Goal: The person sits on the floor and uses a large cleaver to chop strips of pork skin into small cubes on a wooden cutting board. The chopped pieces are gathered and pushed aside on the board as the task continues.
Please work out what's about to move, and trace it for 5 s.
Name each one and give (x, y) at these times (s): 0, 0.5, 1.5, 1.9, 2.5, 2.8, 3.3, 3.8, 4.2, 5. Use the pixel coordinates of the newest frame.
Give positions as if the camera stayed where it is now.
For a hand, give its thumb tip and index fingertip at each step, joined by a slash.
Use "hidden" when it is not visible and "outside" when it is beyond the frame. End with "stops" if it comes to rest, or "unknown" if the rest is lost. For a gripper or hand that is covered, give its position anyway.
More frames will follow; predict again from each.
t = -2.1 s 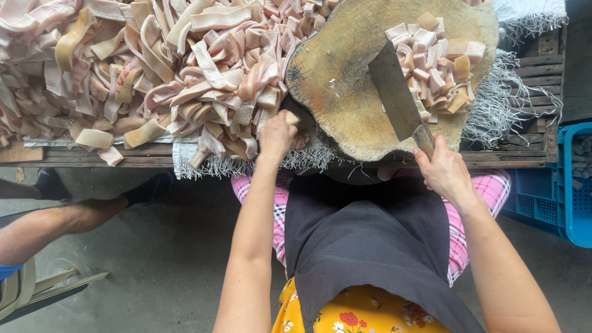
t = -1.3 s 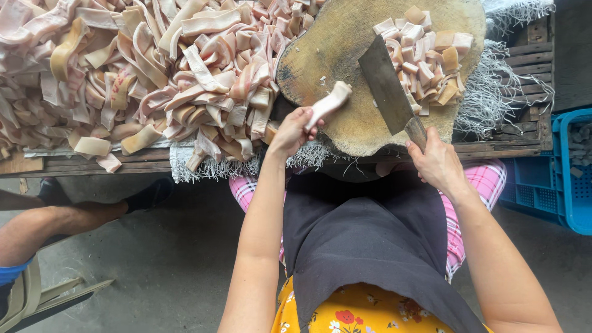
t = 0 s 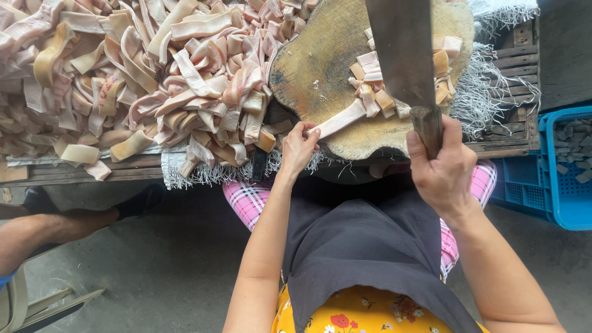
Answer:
large steel cleaver: (407, 60) (377, 87) (396, 50) (368, 98) (357, 91) (370, 82) (345, 106) (336, 113) (402, 72) (451, 23)
heap of chopped pork skin cubes: (379, 79) (379, 79) (379, 79) (379, 79) (379, 79) (379, 79) (379, 79) (379, 79) (379, 79) outside
left hand: (318, 130)/(314, 127) (318, 134)/(315, 130) (329, 129)/(327, 125) (328, 131)/(323, 127) (331, 130)/(327, 127) (328, 130)/(324, 126) (330, 129)/(327, 126) (329, 129)/(326, 124) (345, 123)/(339, 114) (403, 48)/(403, 20)
right hand: (411, 133)/(427, 124) (398, 139)/(407, 135) (413, 121)/(429, 111) (393, 145)/(406, 143) (376, 146)/(392, 135) (391, 138)/(401, 136) (370, 156)/(383, 148) (361, 160)/(377, 152) (411, 146)/(419, 144) (421, 82)/(430, 87)

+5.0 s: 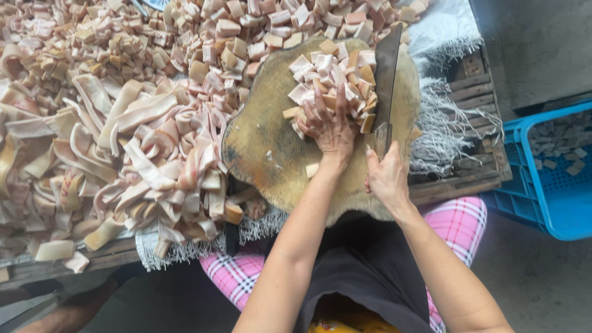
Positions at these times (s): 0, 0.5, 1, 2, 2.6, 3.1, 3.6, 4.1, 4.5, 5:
large steel cleaver: (386, 88) (337, 2) (411, 116) (367, 131) (386, 134) (383, 104) (266, 32) (384, 123) (386, 137) (347, 175)
heap of chopped pork skin cubes: (335, 83) outside hidden hidden hidden hidden hidden hidden hidden hidden
short pink pork skin strip: hidden hidden hidden hidden hidden hidden hidden hidden (190, 187) (207, 193)
small flat pale pork skin piece: hidden (373, 150) (379, 156) (336, 120) (336, 120) (313, 119) hidden hidden hidden hidden
left hand: (350, 105)/(341, 85) outside (389, 161)/(388, 150) (443, 125)/(436, 128) (398, 89)/(418, 70) (304, 145)/(326, 130) (223, 38)/(208, 10) (206, 53)/(210, 41) (194, 186)/(187, 175) (211, 193)/(218, 185)
right hand: (368, 150)/(380, 150) (343, 68)/(350, 62) (413, 185)/(426, 174) (385, 196)/(389, 189) (407, 188)/(413, 168) (379, 165)/(391, 159) (296, 115)/(306, 105) (391, 188)/(401, 180) (396, 200)/(407, 196) (373, 235)/(388, 224)

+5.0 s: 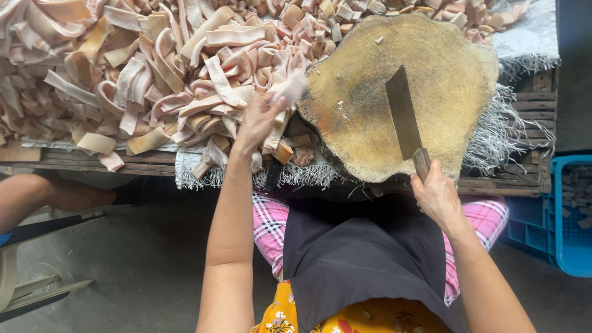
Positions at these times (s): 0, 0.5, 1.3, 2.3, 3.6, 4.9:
large steel cleaver: (405, 118) (401, 119) (395, 109) (377, 129) (378, 136) (408, 90)
short pink pork skin strip: (290, 91) (363, 137) (368, 139) (370, 143) (388, 127) hidden
flat pink pork skin strip: hidden hidden hidden hidden (246, 99) (381, 134)
left hand: (283, 100)/(286, 100) (348, 135)/(344, 133) (350, 139)/(348, 137) (358, 138)/(357, 134) (255, 103)/(251, 89) (360, 138)/(357, 134)
right hand: (414, 175)/(427, 172) (409, 169)/(420, 166) (405, 160)/(412, 162) (393, 178)/(406, 168) (401, 182)/(414, 177) (419, 158)/(433, 150)

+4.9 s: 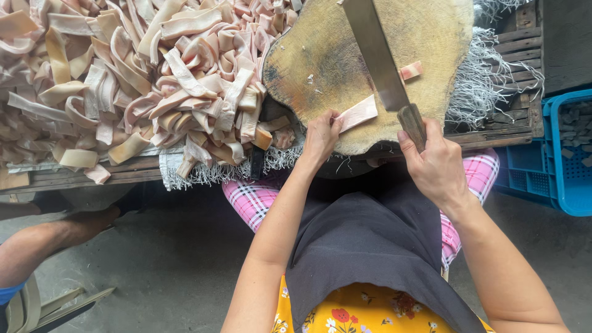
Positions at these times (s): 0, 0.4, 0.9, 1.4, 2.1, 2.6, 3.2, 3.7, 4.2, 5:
large steel cleaver: (379, 60) (369, 93) (360, 98) (357, 75) (347, 119) (392, 88) (390, 86) (366, 93) (364, 62) (356, 103)
cream pork skin strip: hidden hidden hidden hidden (255, 117) (250, 108) (359, 115) (348, 118) (354, 115) (353, 116)
left hand: (341, 118)/(338, 114) (338, 118)/(336, 115) (344, 113)/(342, 112) (341, 116)/(338, 110) (249, 132)/(241, 126) (248, 118)/(245, 117) (344, 123)/(336, 113) (334, 121)/(329, 116) (340, 122)/(335, 119) (344, 117)/(340, 115)
right hand: (401, 134)/(416, 123) (392, 144)/(408, 140) (382, 150)/(400, 130) (384, 149)/(398, 138) (379, 167)/(390, 155) (409, 139)/(426, 142) (405, 138)/(418, 137) (386, 144)/(402, 135) (386, 138)/(401, 131) (381, 151)/(396, 146)

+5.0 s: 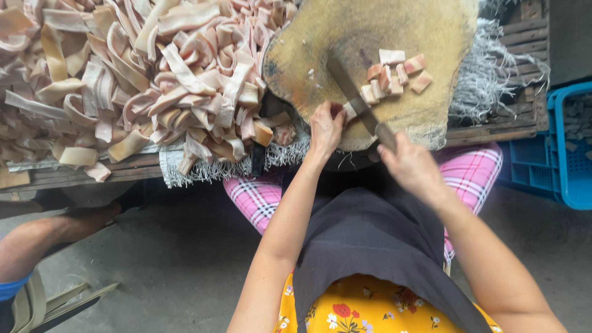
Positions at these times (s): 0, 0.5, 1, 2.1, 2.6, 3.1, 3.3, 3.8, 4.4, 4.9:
large steel cleaver: (354, 96) (339, 116) (383, 86) (379, 50) (382, 55) (373, 76) (410, 42) (385, 60) (372, 81) (351, 105)
long narrow pink pork skin strip: hidden hidden (190, 99) (339, 113) (348, 110) (340, 118) (348, 114) (347, 117) (351, 116) (353, 113)
left hand: (343, 111)/(338, 109) (230, 104)/(227, 99) (216, 86)/(199, 87) (314, 125)/(310, 121) (324, 123)/(321, 117) (329, 122)/(325, 117) (336, 121)/(330, 116) (335, 122)/(332, 116) (341, 117)/(339, 112) (345, 116)/(339, 110)
right hand: (380, 144)/(394, 139) (375, 162)/(384, 153) (398, 137)/(418, 134) (400, 123)/(413, 116) (407, 124)/(419, 117) (399, 128)/(413, 123) (416, 116)/(429, 112) (405, 123)/(418, 120) (397, 137)/(409, 129) (380, 151)/(395, 145)

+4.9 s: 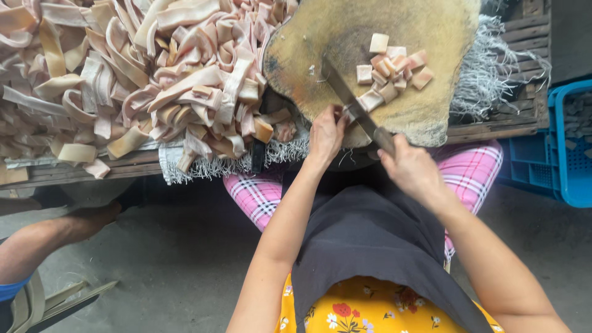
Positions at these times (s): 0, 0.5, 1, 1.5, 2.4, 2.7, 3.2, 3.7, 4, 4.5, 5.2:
large steel cleaver: (352, 104) (352, 122) (391, 89) (393, 86) (392, 84) (397, 81) (354, 95) (328, 109) (322, 93) (401, 87) (375, 59)
long white pork skin strip: (233, 90) (233, 90) (233, 90) (225, 72) (353, 85) (353, 85) (353, 85) (353, 85) (353, 85) (353, 85) (341, 109)
curved tan pork skin strip: hidden hidden hidden hidden (303, 94) (303, 94) (318, 129) (325, 135) (305, 121) (294, 84) (294, 84)
left hand: (345, 115)/(339, 109) (252, 115)/(241, 105) (245, 110)/(228, 107) (245, 87)/(236, 89) (220, 86)/(216, 79) (302, 67)/(283, 36) (319, 116)/(313, 117) (325, 130)/(317, 133) (301, 116)/(293, 112) (329, 113)/(320, 104) (315, 121)/(312, 114)
right hand: (380, 150)/(395, 144) (390, 172)/(399, 159) (412, 139)/(432, 137) (414, 137)/(436, 131) (412, 137)/(433, 130) (416, 133)/(435, 132) (381, 155)/(390, 154) (359, 159)/(374, 152) (352, 137)/(364, 130) (413, 147)/(430, 143) (401, 132)/(415, 121)

